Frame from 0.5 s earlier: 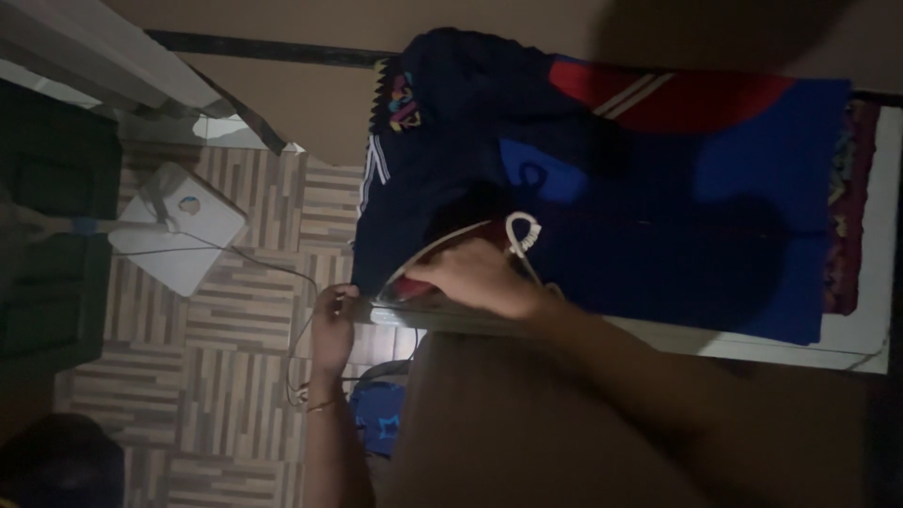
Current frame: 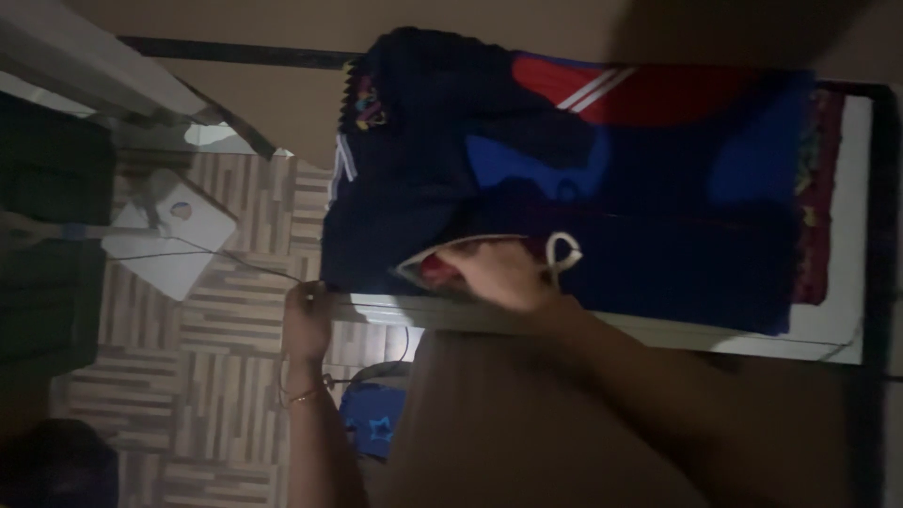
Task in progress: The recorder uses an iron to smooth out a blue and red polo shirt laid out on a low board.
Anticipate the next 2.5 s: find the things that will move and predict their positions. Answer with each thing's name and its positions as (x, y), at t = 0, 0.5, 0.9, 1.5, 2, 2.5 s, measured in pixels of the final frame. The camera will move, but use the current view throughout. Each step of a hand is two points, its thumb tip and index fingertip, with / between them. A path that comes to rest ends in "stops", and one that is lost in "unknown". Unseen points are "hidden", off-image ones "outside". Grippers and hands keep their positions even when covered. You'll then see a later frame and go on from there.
red and white clothes iron: (466, 265) (589, 261) (666, 271) (835, 275) (770, 269) (692, 256)
left hand: (321, 285)/(319, 287) (346, 282)/(334, 271) (547, 264)/(548, 244) (600, 273)/(589, 233) (598, 268)/(588, 229) (583, 268)/(574, 230)
right hand: (455, 274)/(448, 258) (572, 273)/(570, 241) (652, 282)/(654, 252) (825, 260)/(845, 244) (749, 276)/(751, 248) (671, 265)/(679, 235)

